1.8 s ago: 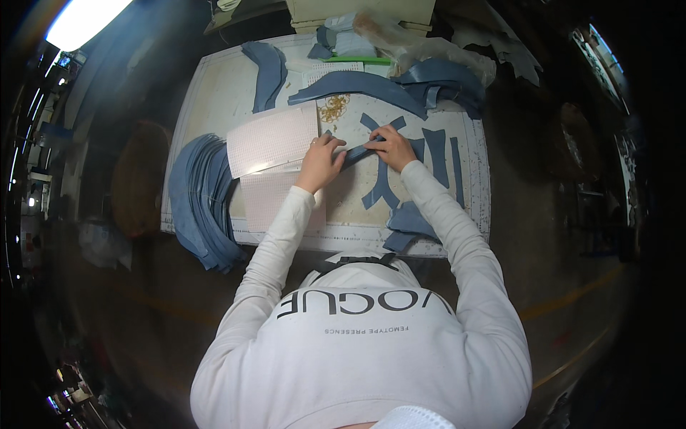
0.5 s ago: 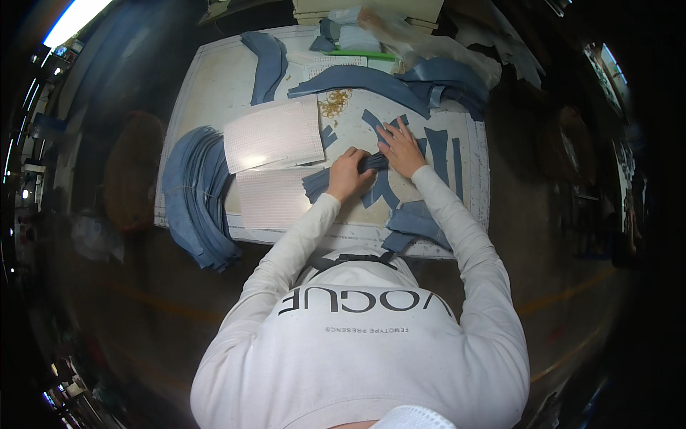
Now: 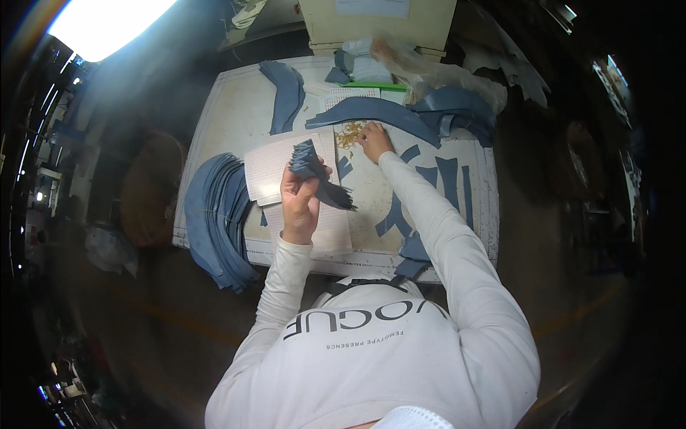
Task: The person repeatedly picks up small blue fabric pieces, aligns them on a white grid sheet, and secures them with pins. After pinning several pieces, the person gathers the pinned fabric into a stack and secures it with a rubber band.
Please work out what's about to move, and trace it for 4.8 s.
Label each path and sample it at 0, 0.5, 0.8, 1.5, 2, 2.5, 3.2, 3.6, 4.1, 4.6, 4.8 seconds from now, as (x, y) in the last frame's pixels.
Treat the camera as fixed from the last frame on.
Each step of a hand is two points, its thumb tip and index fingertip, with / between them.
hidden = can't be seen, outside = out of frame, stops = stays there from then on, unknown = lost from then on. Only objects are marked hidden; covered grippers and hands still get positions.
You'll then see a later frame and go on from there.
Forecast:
stack of narrow blue fabric strips: (314, 175) (356, 203) (363, 217) (354, 195) (402, 215) (395, 194) hidden hidden hidden (405, 209) (399, 217)
bundle of long flared blue fabric pieces: (414, 250) (414, 250) (414, 250) (414, 250) (430, 251) (440, 251) (404, 214) (394, 203) (408, 243) (401, 212) (397, 212)
bundle of short wide blue fabric pieces: (428, 235) (428, 235) (428, 235) (428, 235) (428, 235) (428, 235) (428, 235) (426, 229) (414, 193) (368, 193) (372, 193)
bundle of slim blue fabric strips: (411, 269) (411, 269) (411, 269) (411, 269) (411, 269) (411, 269) (411, 269) (411, 269) (413, 259) (415, 247) (435, 224)
yellow rubber band: hidden (364, 145) (370, 154) (389, 183) (405, 207) (393, 182) hidden hidden hidden hidden hidden
left hand: (314, 181)/(309, 158) (341, 185)/(359, 179) (366, 193)/(370, 183) (353, 200)/(356, 179) (404, 224)/(409, 207) (394, 194)/(409, 184) (401, 218)/(403, 215) (392, 206)/(393, 195) (403, 202)/(416, 201) (354, 192)/(390, 179) (367, 198)/(403, 195)
right hand: (358, 141)/(360, 137) (375, 147)/(361, 137) (362, 207)/(355, 186) (383, 193)/(367, 165) (427, 209)/(436, 193) (449, 257)/(460, 261) (435, 214)/(453, 210) (425, 236)/(442, 214) (426, 200)/(429, 185) (424, 216)/(414, 212) (442, 215)/(441, 200)

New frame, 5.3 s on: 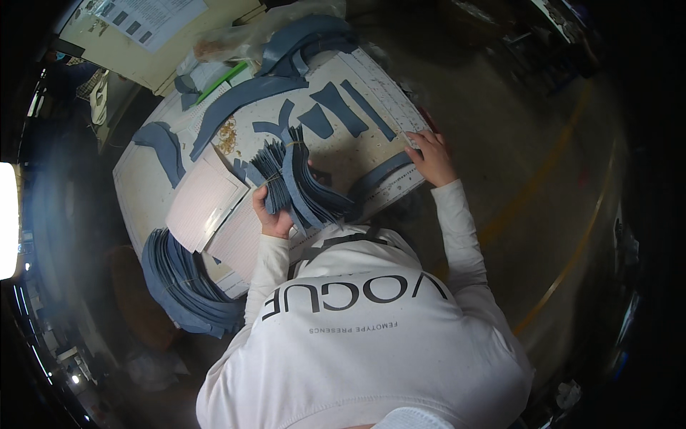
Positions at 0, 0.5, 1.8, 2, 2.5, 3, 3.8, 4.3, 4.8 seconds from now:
bundle of long flared blue fabric pieces: (297, 184) (318, 177) (366, 156) (370, 165) (370, 149) (198, 221) (215, 233) (262, 187) (291, 157)
bundle of short wide blue fabric pieces: (271, 182) (299, 162) hidden hidden hidden (169, 231) (207, 193) (235, 168) (272, 141)
bundle of slim blue fabric strips: (313, 182) (339, 174) (372, 171) (375, 179) hidden hidden hidden hidden hidden
bundle of curved blue fabric strips: (381, 172) (385, 155) (410, 152) (413, 156) (400, 130) (249, 204) (257, 200) (276, 144) (325, 116)
left hand: (260, 189)/(290, 162) (299, 176)/(314, 163) (385, 135)/(387, 144) (392, 148)/(390, 153) (381, 161)/(369, 136) (200, 234)/(198, 207) (203, 245)/(208, 216) (244, 193)/(266, 164) (298, 171)/(295, 147)
right hand: (402, 153)/(403, 138) (413, 137)/(428, 127) (410, 151)/(425, 150) (408, 160)/(401, 158) (390, 157)/(388, 147) (227, 169)/(221, 165) (228, 172)/(229, 168) (303, 140)/(300, 149) (347, 132)/(330, 121)

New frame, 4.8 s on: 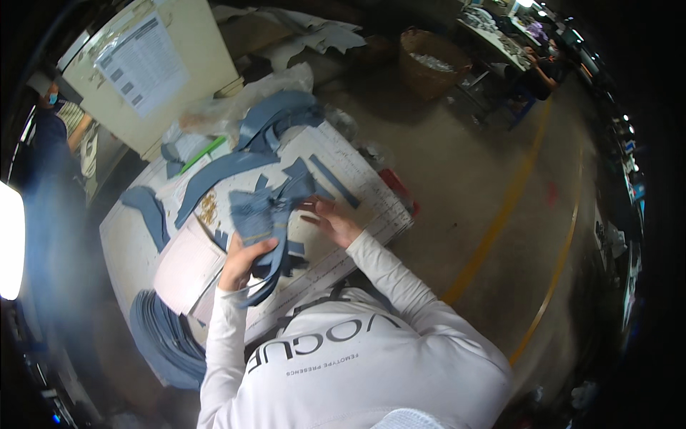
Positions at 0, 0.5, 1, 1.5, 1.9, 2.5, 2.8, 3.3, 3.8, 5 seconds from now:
bundle of long flared blue fabric pieces: (266, 231) (282, 262) (299, 280) (295, 283) (288, 251) (290, 255) (272, 252) (271, 258) (280, 273) (282, 263)
bundle of short wide blue fabric pieces: (250, 218) (265, 228) (278, 237) (266, 236) (264, 234) (266, 237) (246, 234) (246, 231) (268, 243) hidden
bundle of curved blue fabric strips: (295, 191) (283, 212) (305, 217) (287, 212) (291, 203) (287, 217) (285, 225) (290, 222) hidden hidden
yellow rubber band: hidden hidden hidden (286, 263) (293, 245) (288, 214) hidden hidden hidden (299, 252)
left hand: (273, 242)/(269, 220) (270, 232)/(285, 224) (289, 252)/(299, 249) (282, 247)/(294, 242) (287, 252)/(290, 238) (290, 248)/(288, 231) (259, 247)/(282, 231) (247, 248)/(283, 225) (270, 268)/(292, 253) (290, 275)/(285, 251)
right hand: (315, 205)/(300, 195) (298, 231)/(287, 202) (304, 244)/(309, 236) (279, 276)/(280, 238) (281, 259)/(275, 227) (274, 219)/(279, 198) (307, 205)/(301, 204) (308, 224)/(291, 228) (327, 247)/(287, 198) (295, 277)/(269, 225)

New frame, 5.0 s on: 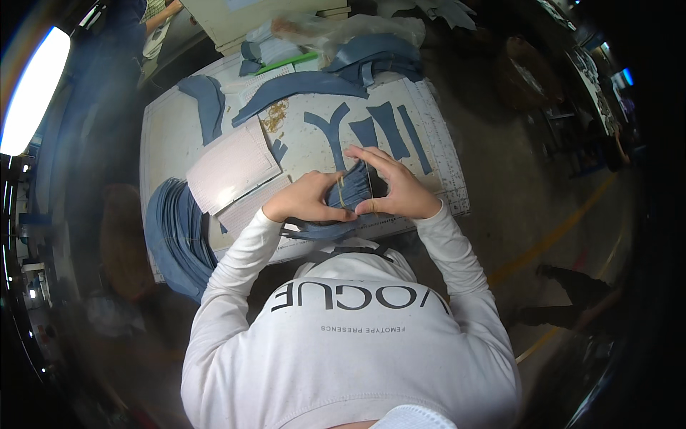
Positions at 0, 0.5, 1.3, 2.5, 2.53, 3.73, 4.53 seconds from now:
bundle of long flared blue fabric pieces: (345, 195) (330, 190) (161, 247) hidden hidden hidden hidden
bundle of short wide blue fabric pieces: hidden (323, 158) (137, 239) hidden hidden hidden hidden
pale pink grid sheet: (233, 166) (233, 166) (233, 166) (233, 166) (233, 167) (244, 190) (283, 49)
pale pink grid sheet: (249, 209) (249, 209) (249, 209) (255, 193) (245, 180) (280, 205) (286, 43)
yellow rubber band: (371, 191) (336, 168) (137, 233) hidden hidden hidden hidden
left hand: (349, 211)/(349, 185) (325, 172)/(333, 170) (174, 263)/(130, 250) (166, 225)/(183, 221) (166, 218)/(186, 216) (246, 223)/(233, 216) (220, 239)/(220, 234)
right hand: (357, 215)/(349, 152) (368, 160)/(372, 165) (243, 201)/(223, 173) (265, 152)/(266, 146) (259, 141)/(260, 135) (299, 183)/(287, 164) (322, 20)/(328, 7)

